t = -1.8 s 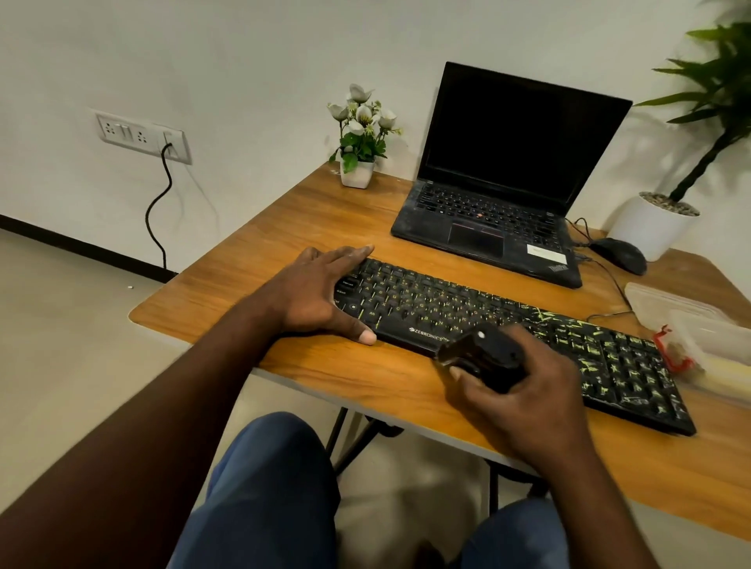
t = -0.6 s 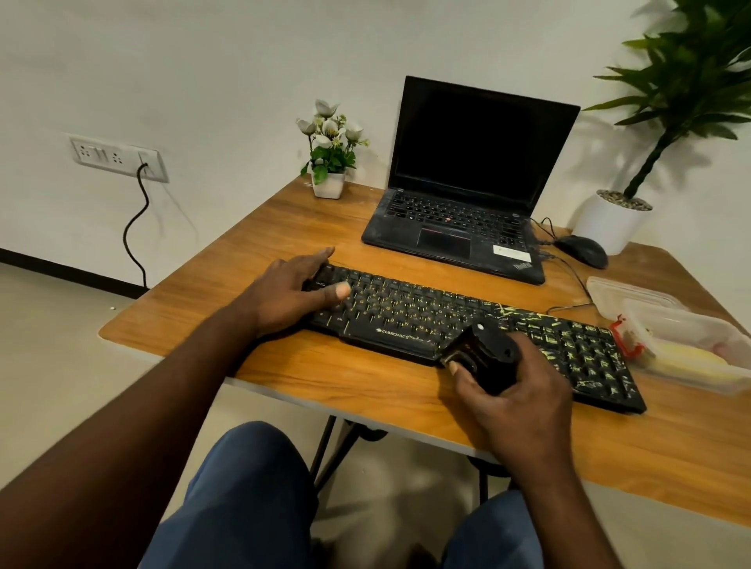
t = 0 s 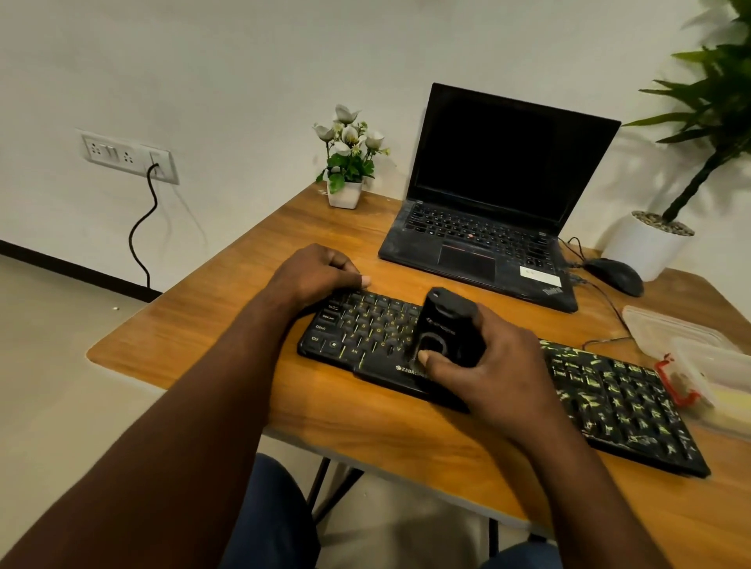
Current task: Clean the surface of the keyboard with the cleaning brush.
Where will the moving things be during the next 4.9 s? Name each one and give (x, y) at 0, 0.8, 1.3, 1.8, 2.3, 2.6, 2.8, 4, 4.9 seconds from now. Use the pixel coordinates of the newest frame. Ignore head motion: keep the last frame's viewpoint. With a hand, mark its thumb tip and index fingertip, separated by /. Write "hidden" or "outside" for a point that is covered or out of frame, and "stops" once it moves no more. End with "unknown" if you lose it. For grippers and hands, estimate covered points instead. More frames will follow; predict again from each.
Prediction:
black cleaning brush: (446, 328) (400, 285) (403, 276) (394, 284) (406, 295) (394, 296) (440, 293) (406, 291) (436, 274)
right hand: (421, 358)/(437, 308) (390, 311)/(397, 269) (396, 300)/(404, 254) (384, 310)/(392, 267) (391, 326)/(404, 293) (379, 322)/(394, 289) (426, 326)/(432, 288) (388, 322)/(401, 287) (416, 297)/(438, 252)

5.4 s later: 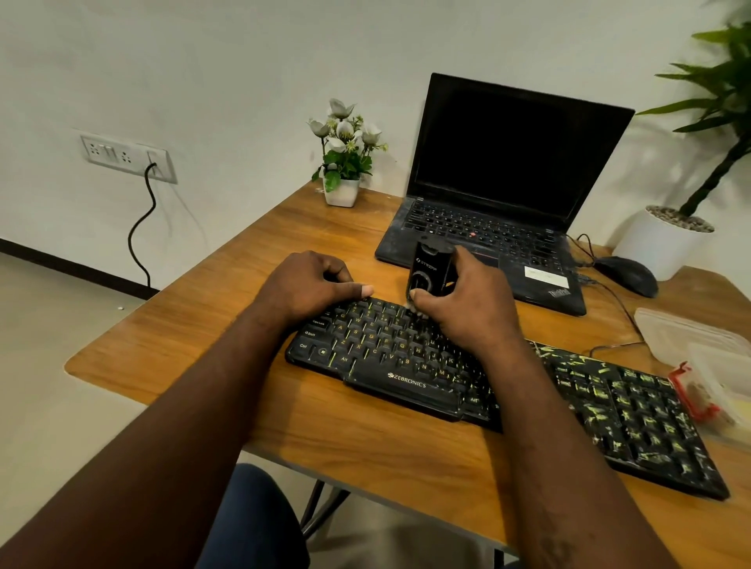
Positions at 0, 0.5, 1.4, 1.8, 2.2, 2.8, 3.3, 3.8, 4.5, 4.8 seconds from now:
black cleaning brush: (429, 272) (435, 272) (433, 281) (436, 283) (455, 271) (453, 275) (449, 282) (442, 286) (429, 295) (372, 280)
left hand: (375, 286)/(350, 297) (374, 285)/(350, 297) (374, 286)/(351, 298) (393, 294)/(381, 299) (413, 306)/(410, 302) (417, 304)/(412, 301) (413, 300)/(410, 303) (406, 296)/(406, 299) (398, 275)/(407, 279) (393, 230)/(401, 264)
right hand: (411, 289)/(436, 253) (419, 290)/(437, 253) (417, 303)/(434, 261) (418, 304)/(435, 266) (435, 293)/(454, 257) (433, 294)/(454, 251) (432, 306)/(445, 262) (423, 311)/(436, 265) (408, 317)/(429, 292) (356, 303)/(368, 272)

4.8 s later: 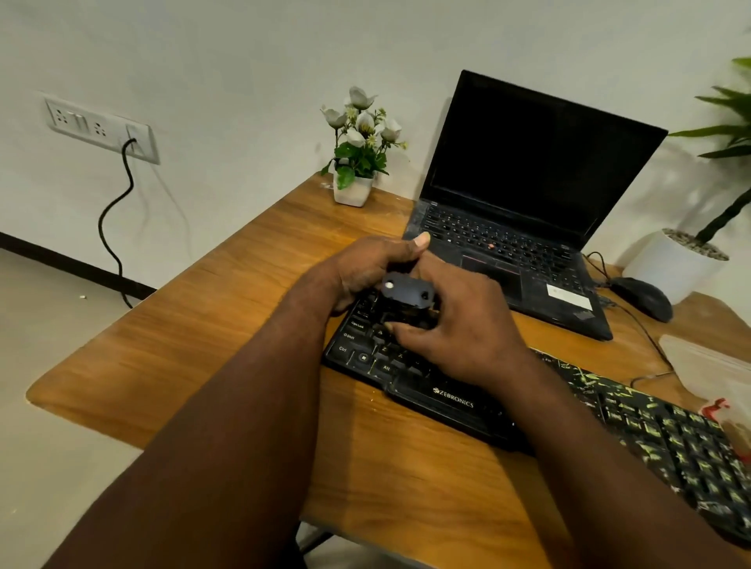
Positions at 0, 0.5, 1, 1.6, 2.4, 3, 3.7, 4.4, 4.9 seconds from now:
black cleaning brush: (407, 299) (462, 321) (527, 347) (433, 314) (444, 278) (530, 315) (546, 313) (506, 302) (502, 302)
left hand: (427, 241)/(430, 279) (428, 315)/(432, 312) (444, 315)/(438, 312) (428, 311)/(427, 314) (431, 237)/(431, 276) (433, 230)/(441, 286) (456, 291)/(437, 300) (466, 315)/(440, 322) (439, 298)/(439, 305)
right hand: (388, 324)/(403, 290) (435, 345)/(459, 319) (496, 376)/(521, 341) (406, 338)/(437, 313) (422, 312)/(435, 271) (504, 350)/(515, 309) (519, 340)/(543, 298) (490, 331)/(505, 287) (485, 319)/(504, 278)

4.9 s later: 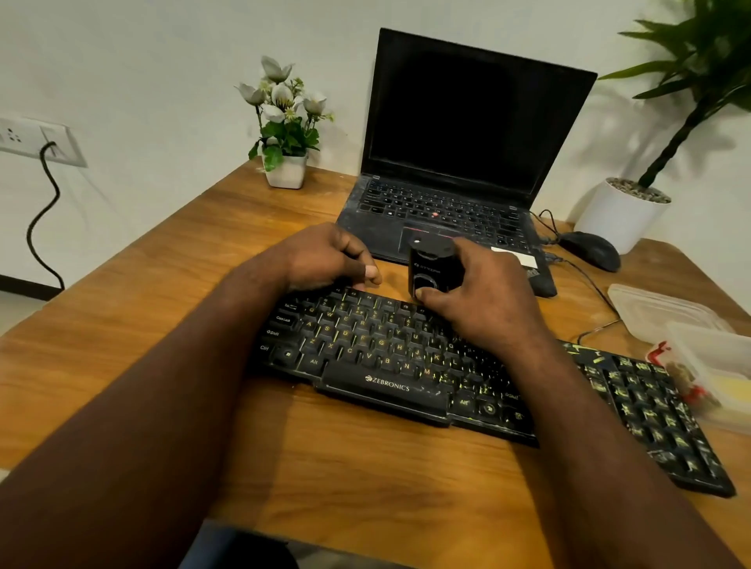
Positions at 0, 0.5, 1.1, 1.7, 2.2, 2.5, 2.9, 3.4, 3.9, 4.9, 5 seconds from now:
black cleaning brush: (432, 269) (428, 262) (464, 267) (465, 276) (480, 272) (475, 269) (468, 269) (446, 290) (445, 281) (457, 294) (443, 298)
left hand: (371, 272)/(373, 280) (378, 274)/(373, 282) (398, 291)/(379, 295) (415, 300)/(392, 302) (416, 300)/(393, 302) (416, 298)/(393, 302) (414, 298)/(393, 301) (409, 296)/(393, 299) stops
right hand: (415, 288)/(433, 244) (413, 288)/(426, 242) (442, 295)/(465, 250) (450, 302)/(470, 258) (456, 296)/(482, 249) (451, 300)/(475, 249) (446, 297)/(467, 242) (433, 327)/(444, 277) (427, 320)/(434, 260) (437, 333)/(444, 272) (429, 335)/(430, 270)

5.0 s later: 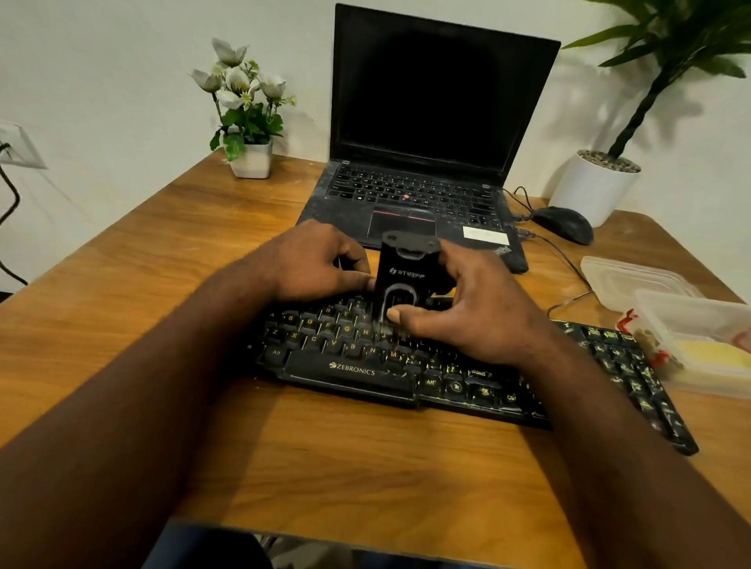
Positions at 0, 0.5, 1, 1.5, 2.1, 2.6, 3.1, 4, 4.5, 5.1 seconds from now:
black cleaning brush: (406, 279) (428, 263) (406, 283) (412, 270) (403, 271) (398, 303) (400, 282) (407, 307) (382, 302) (417, 282)
left hand: (376, 277)/(366, 285) (382, 280)/(366, 286) (376, 276)/(363, 286) (379, 280)/(368, 288) (373, 283)/(363, 288) (369, 280)/(363, 289) (367, 279)/(363, 284) (377, 282)/(368, 286) (367, 279)/(361, 285) (386, 289)/(367, 290)
right hand: (394, 317)/(393, 252) (409, 301)/(417, 245) (391, 321)/(391, 258) (392, 306)/(399, 244) (385, 308)/(391, 247) (386, 341)/(380, 273) (390, 322)/(388, 262) (411, 344)/(390, 299) (385, 341)/(375, 299) (416, 322)/(408, 278)

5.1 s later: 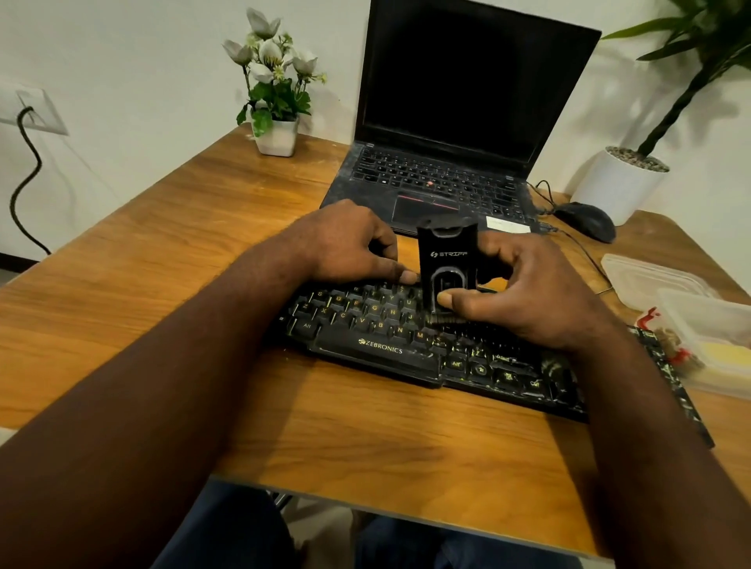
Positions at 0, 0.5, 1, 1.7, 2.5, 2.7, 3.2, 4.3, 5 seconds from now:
black cleaning brush: (448, 265) (440, 271) (444, 285) (467, 278) (440, 280) (435, 309) (453, 304) (430, 313) (553, 318)
left hand: (413, 272)/(392, 272) (410, 268)/(390, 271) (411, 269)/(392, 267) (420, 274)/(390, 273) (408, 265)/(392, 268) (404, 263)/(391, 269) (413, 271)/(390, 271) (409, 270)/(385, 269) (419, 273)/(420, 266)
right hand: (445, 305)/(440, 260) (438, 311)/(426, 253) (438, 327)/(431, 269) (441, 323)/(445, 262) (417, 324)/(419, 269) (416, 353)/(411, 286) (442, 350)/(429, 288) (403, 355)/(419, 310) (521, 363)/(524, 313)

